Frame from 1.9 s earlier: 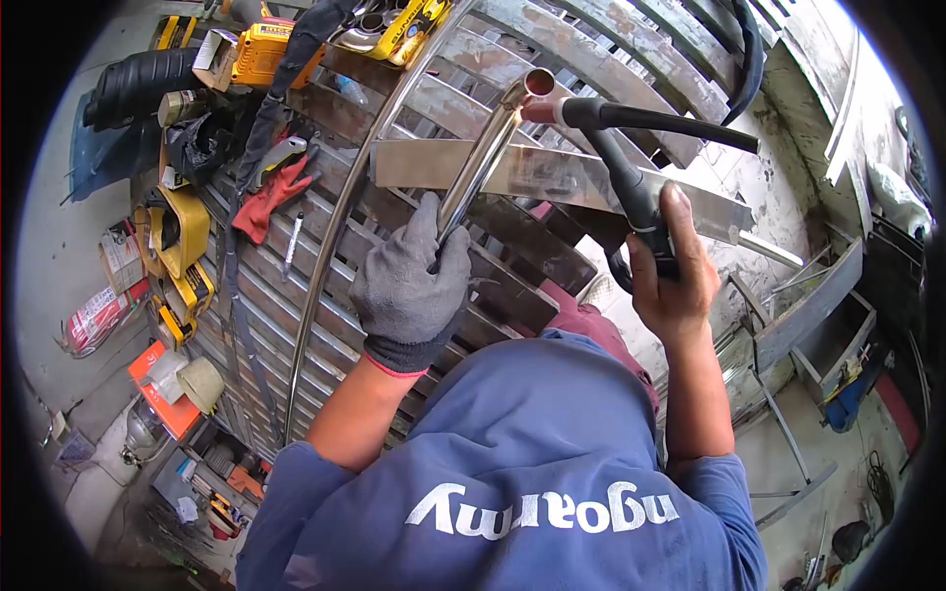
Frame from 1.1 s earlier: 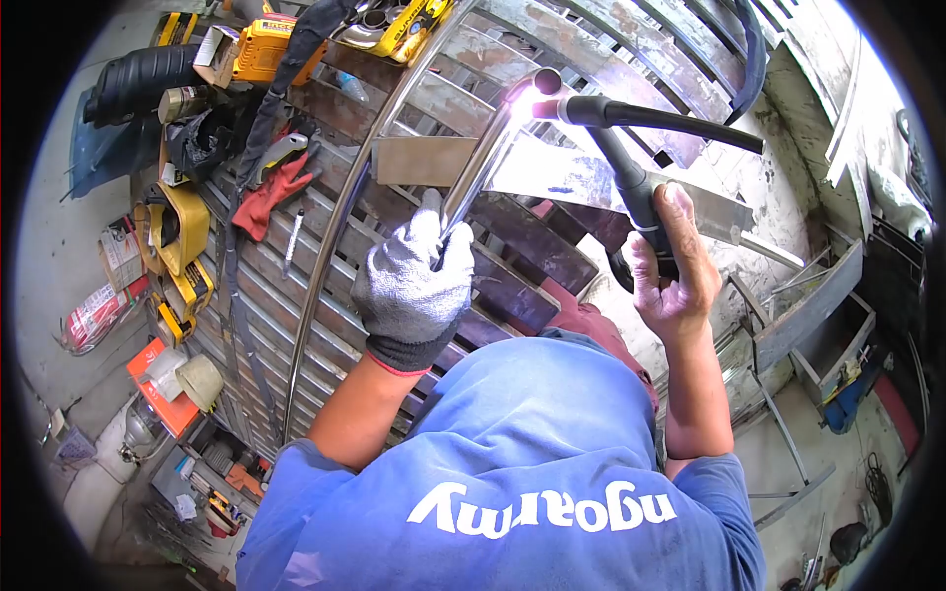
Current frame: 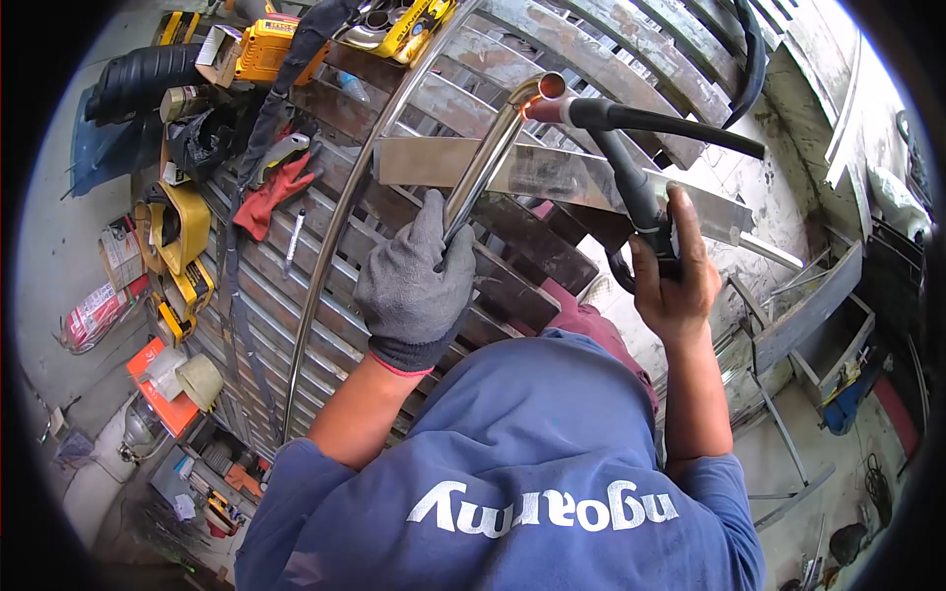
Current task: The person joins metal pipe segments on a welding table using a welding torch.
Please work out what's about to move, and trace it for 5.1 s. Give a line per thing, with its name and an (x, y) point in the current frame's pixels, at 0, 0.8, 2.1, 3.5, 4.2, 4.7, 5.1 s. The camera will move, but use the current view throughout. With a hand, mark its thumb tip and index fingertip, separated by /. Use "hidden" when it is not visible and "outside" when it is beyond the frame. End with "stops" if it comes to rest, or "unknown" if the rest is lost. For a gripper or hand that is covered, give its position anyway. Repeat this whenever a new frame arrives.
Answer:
TIG welding torch: (625, 167) (624, 169) (626, 169) (648, 164) (719, 159) (708, 157) (644, 149)
steel pipe with elbow end: (473, 179) (474, 181) (476, 181) (476, 181) (466, 176) (450, 168) (435, 161)
left hand: (461, 234)/(439, 199) (460, 238)/(441, 205) (464, 234)/(439, 194) (462, 234)/(439, 194) (456, 231)/(435, 209) (449, 213)/(425, 207) (434, 203)/(413, 199)
right hand: (639, 236)/(674, 188) (638, 236)/(664, 188) (636, 238)/(668, 193) (648, 239)/(717, 192) (699, 220)/(764, 185) (694, 227)/(747, 189) (645, 231)/(695, 179)

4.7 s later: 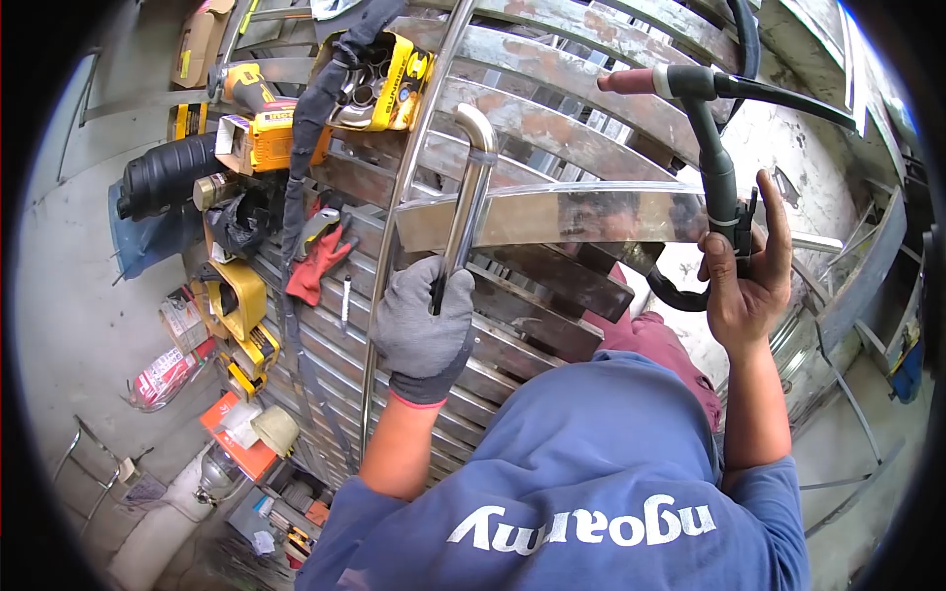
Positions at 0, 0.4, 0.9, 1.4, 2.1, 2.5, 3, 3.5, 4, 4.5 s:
TIG welding torch: (714, 160) (640, 172) (594, 167) (582, 176) stops
left hand: (470, 273)/(448, 269) (453, 266)/(437, 262) (449, 264)/(455, 270) (446, 280)/(443, 278) (432, 261)/(458, 268) (445, 280)/(444, 276) (435, 267)/(454, 274) stops
right hand: (712, 240)/(762, 185) (659, 258)/(699, 193) (623, 248)/(649, 181) (616, 250)/(633, 186) (615, 249)/(617, 190) (617, 252)/(635, 184) (613, 252)/(623, 188) stops

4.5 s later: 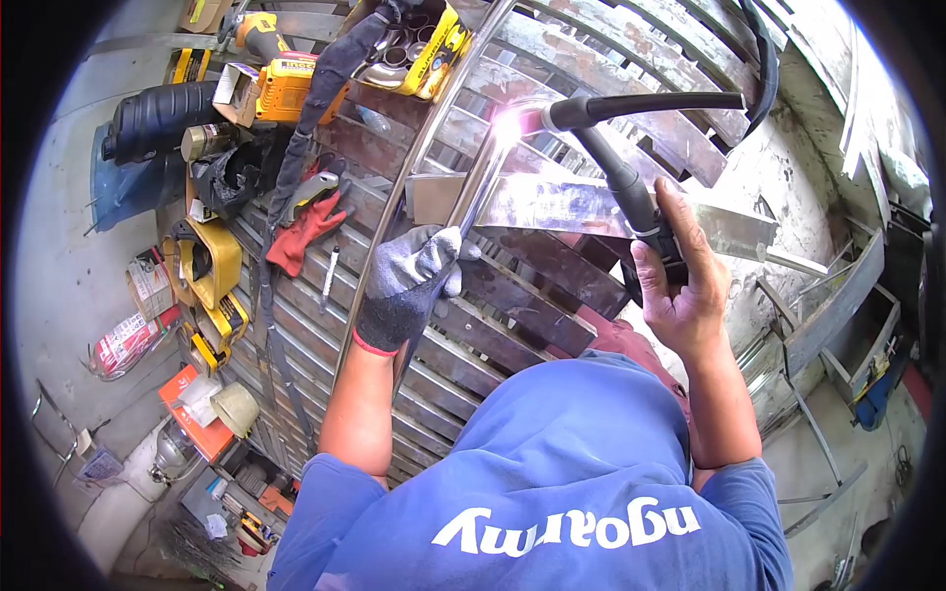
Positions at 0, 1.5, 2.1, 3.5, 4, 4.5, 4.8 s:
right hand: (640, 249)/(660, 190) (644, 246)/(690, 180) (642, 248)/(668, 188) (643, 250)/(665, 193) (642, 251)/(668, 190) (642, 250)/(662, 190) (643, 251)/(674, 187)

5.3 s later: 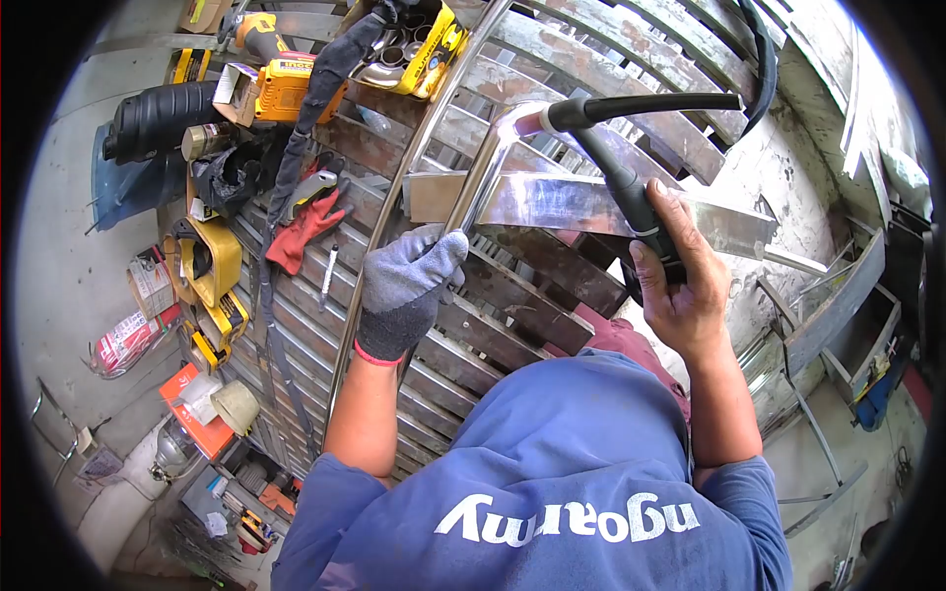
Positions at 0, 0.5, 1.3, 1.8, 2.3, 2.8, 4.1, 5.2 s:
TIG welding torch: (616, 171) (618, 171) (617, 171) (634, 164) (636, 167) (634, 171) (612, 175) (618, 173)
right hand: (638, 247)/(656, 186) (637, 250)/(666, 188) (639, 248)/(663, 187) (650, 239)/(708, 173) (648, 242)/(695, 176) (648, 246)/(684, 181) (638, 250)/(651, 191) (642, 248)/(666, 182)

